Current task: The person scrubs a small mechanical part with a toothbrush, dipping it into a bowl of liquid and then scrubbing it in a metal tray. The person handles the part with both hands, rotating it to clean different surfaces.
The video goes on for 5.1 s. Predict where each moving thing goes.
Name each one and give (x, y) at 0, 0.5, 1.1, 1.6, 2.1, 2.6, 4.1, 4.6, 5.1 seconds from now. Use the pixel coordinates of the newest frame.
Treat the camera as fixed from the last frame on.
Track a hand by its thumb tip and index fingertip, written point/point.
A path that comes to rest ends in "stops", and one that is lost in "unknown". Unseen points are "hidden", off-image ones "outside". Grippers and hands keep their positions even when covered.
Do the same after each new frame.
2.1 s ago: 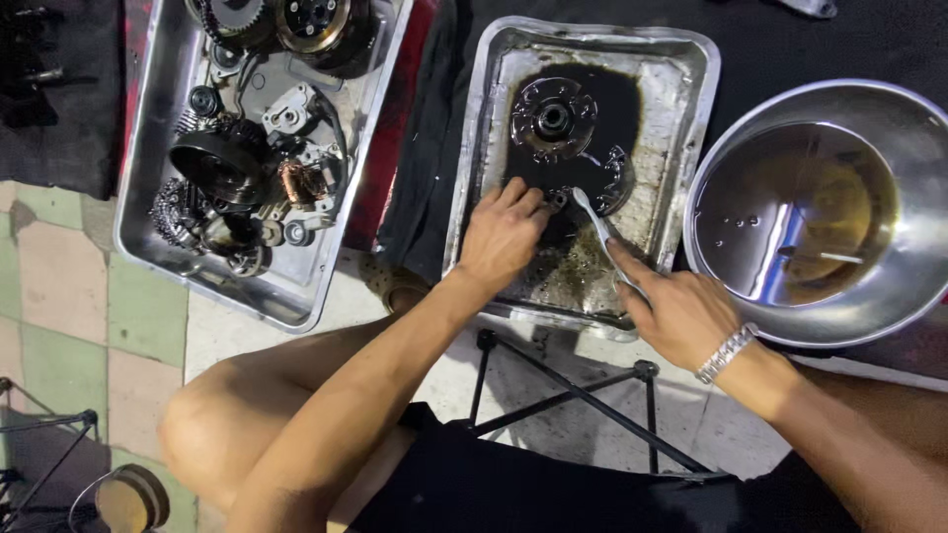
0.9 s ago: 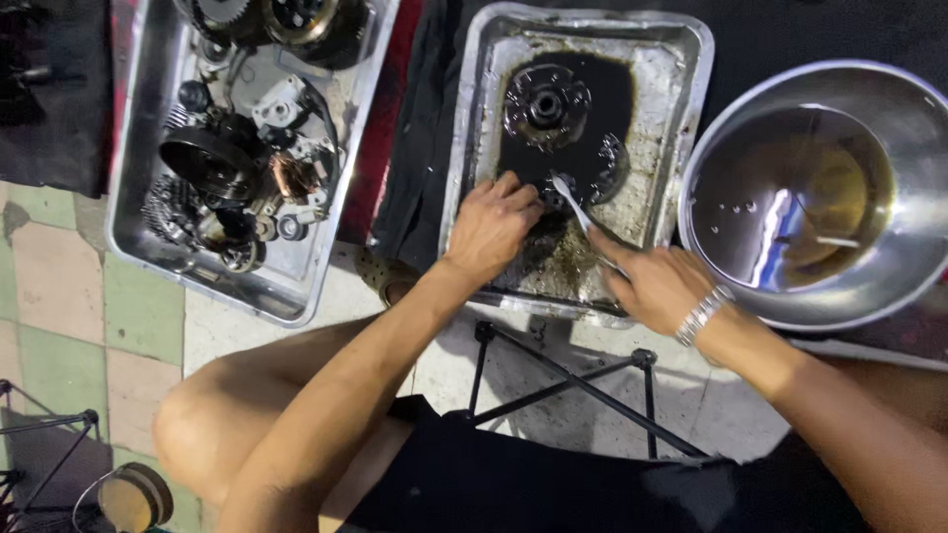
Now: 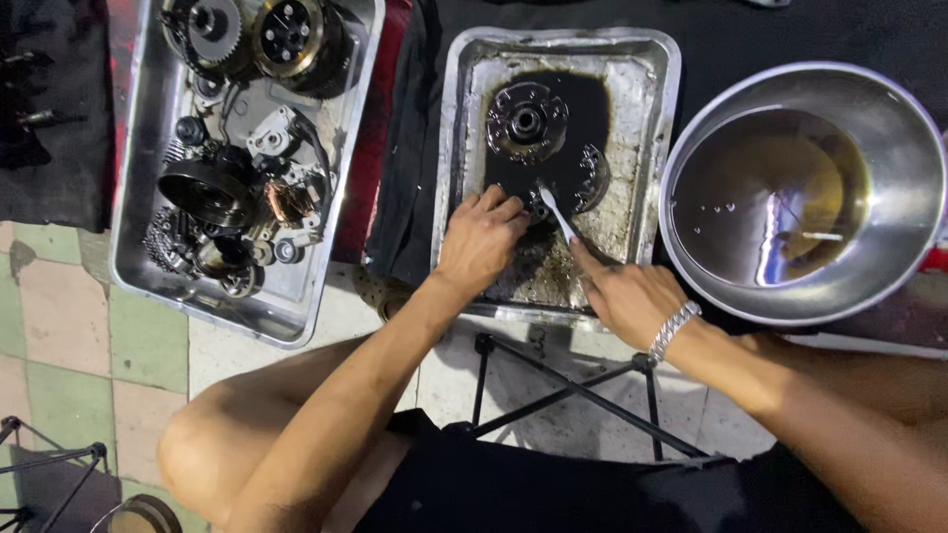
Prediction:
white and gray toothbrush: (573, 238) (580, 249) (577, 248) (571, 273) (564, 271) (570, 281) (572, 279) (555, 270) (570, 235)
left hand: (514, 237)/(525, 222) (514, 233)/(526, 216) (505, 228)/(505, 207) (521, 254)/(509, 207) (526, 257)/(511, 212) stops
right hand: (589, 292)/(583, 243) (599, 292)/(589, 248) (599, 291)/(582, 245) (593, 315)/(573, 271) (587, 316)/(571, 274) (592, 323)/(571, 278) (594, 321)/(574, 275) (569, 312)/(557, 269) (581, 282)/(581, 236)

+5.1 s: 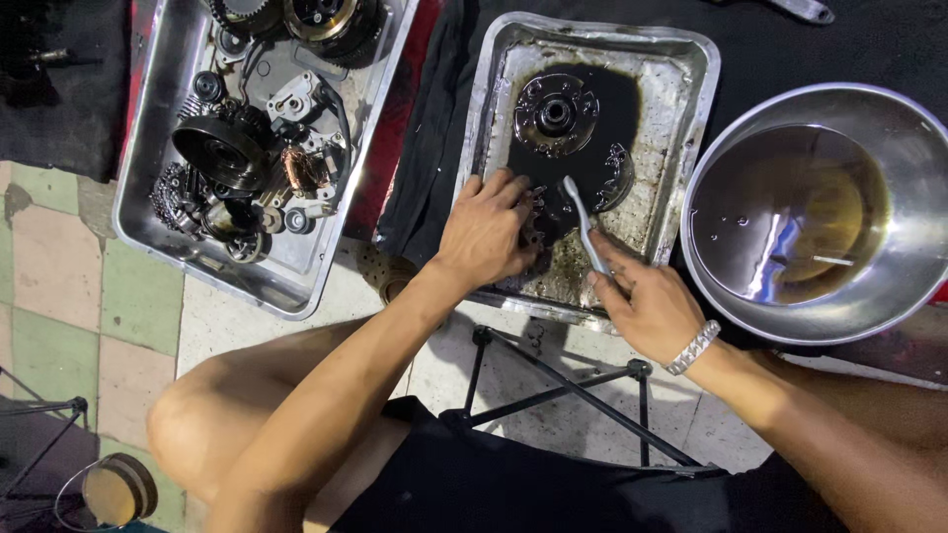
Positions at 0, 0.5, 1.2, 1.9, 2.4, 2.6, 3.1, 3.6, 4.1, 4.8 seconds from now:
white and gray toothbrush: (587, 231) (590, 227) (575, 239) (568, 240) (570, 244) (578, 239) (581, 237) (565, 236) (565, 244) (564, 234)
left hand: (532, 251)/(525, 204) (511, 234)/(511, 203) (521, 211)/(514, 207) (531, 223)/(523, 215) stops
right hand: (593, 279)/(596, 233) (598, 278)/(598, 227) (588, 286)/(582, 237) (580, 286)/(574, 241) (584, 290)/(576, 246) (593, 282)/(581, 239) (599, 272)/(582, 231) (582, 291)/(576, 241) (596, 305)/(577, 246) (581, 271)/(568, 229)

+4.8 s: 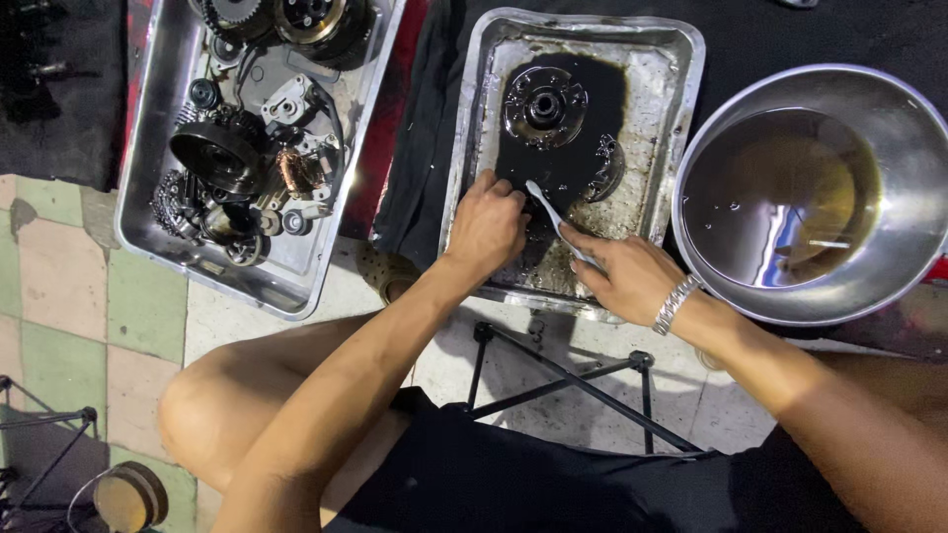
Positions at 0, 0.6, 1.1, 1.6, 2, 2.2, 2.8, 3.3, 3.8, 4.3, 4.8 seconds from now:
right hand: (579, 265)/(565, 225) (578, 277)/(577, 235) (574, 257)/(573, 226) (576, 261)/(574, 239) (569, 271)/(567, 227) (570, 281)/(567, 236) (605, 253)/(586, 226) (599, 257)/(582, 224) (594, 260)/(578, 222) (592, 264)/(576, 224) (585, 266)/(574, 227)

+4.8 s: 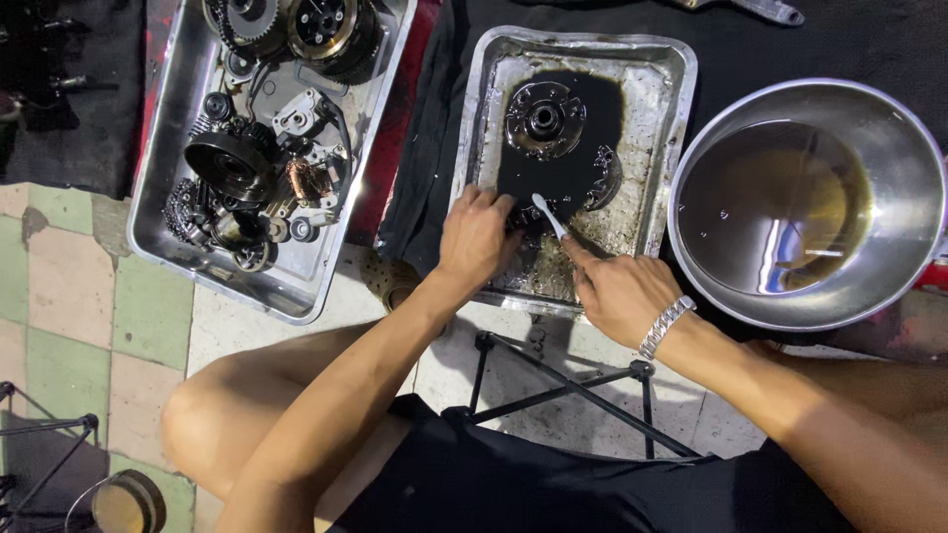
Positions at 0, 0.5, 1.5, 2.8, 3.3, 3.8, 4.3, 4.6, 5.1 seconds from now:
white and gray toothbrush: (564, 238) (562, 245) (553, 255) (557, 255) (558, 253) (546, 255) (554, 258) (554, 254) (556, 249)
small dark oily gear part: (527, 221) (526, 228) (526, 237) (527, 246) (528, 245) (522, 245) (527, 245) (528, 242) (537, 245)
left hand: (517, 231)/(511, 209) (521, 238)/(505, 234) (518, 238)/(506, 230) (518, 238)/(504, 232) (518, 236)/(506, 229) (515, 238)/(503, 230) (519, 237)/(506, 230) stops
right hand: (580, 276)/(569, 238) (576, 286)/(569, 246) (569, 295)/(560, 256) (590, 310)/(567, 257) (597, 304)/(568, 252) (562, 294)/(552, 254) (565, 298)/(556, 253) (566, 295)/(555, 252) (578, 303)/(568, 253)

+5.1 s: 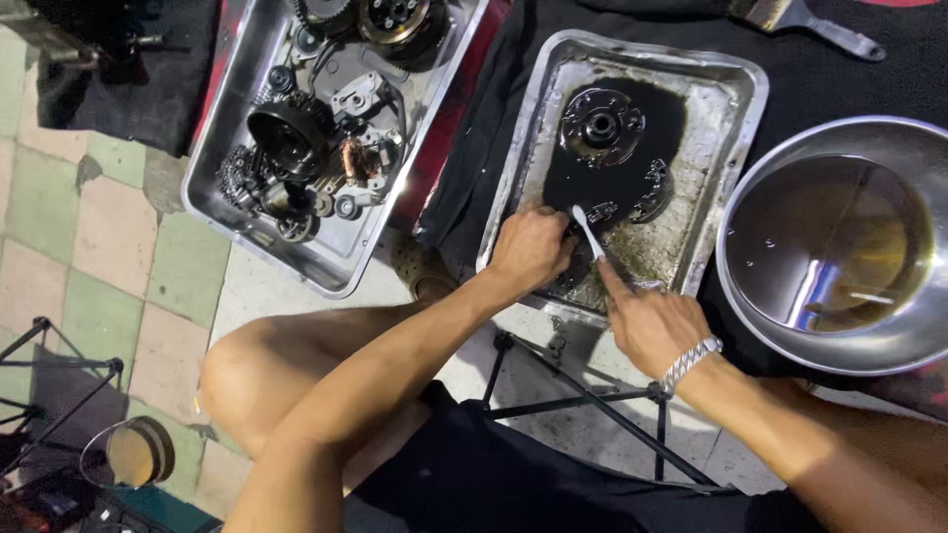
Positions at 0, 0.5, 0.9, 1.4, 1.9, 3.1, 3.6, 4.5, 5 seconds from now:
white and gray toothbrush: (600, 255) (603, 262) (600, 250) (608, 265) (617, 253) (619, 249) (622, 268) (626, 264) (625, 260)
right hand: (616, 311)/(611, 260) (632, 311)/(615, 261) (637, 307)/(612, 252) (636, 322)/(620, 265) (628, 298)/(626, 253) (627, 289)/(629, 246) (635, 316)/(630, 271) (642, 307)/(631, 261) (634, 303)/(633, 263)

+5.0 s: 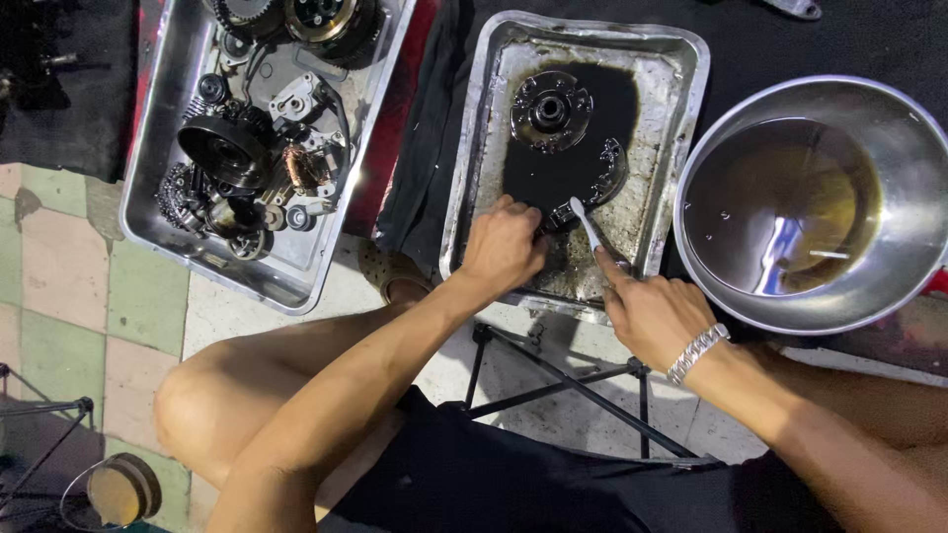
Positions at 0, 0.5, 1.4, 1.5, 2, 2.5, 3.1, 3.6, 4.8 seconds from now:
left hand: (541, 239)/(528, 230) (546, 229)/(529, 224) (541, 225)/(526, 222) stops
right hand: (609, 290)/(605, 249) (606, 291)/(602, 243) (601, 284)/(597, 242) (612, 289)/(605, 247) (610, 282)/(597, 237) (602, 280)/(594, 231) (608, 288)/(600, 244) (612, 286)/(606, 243) (610, 283)/(605, 237)

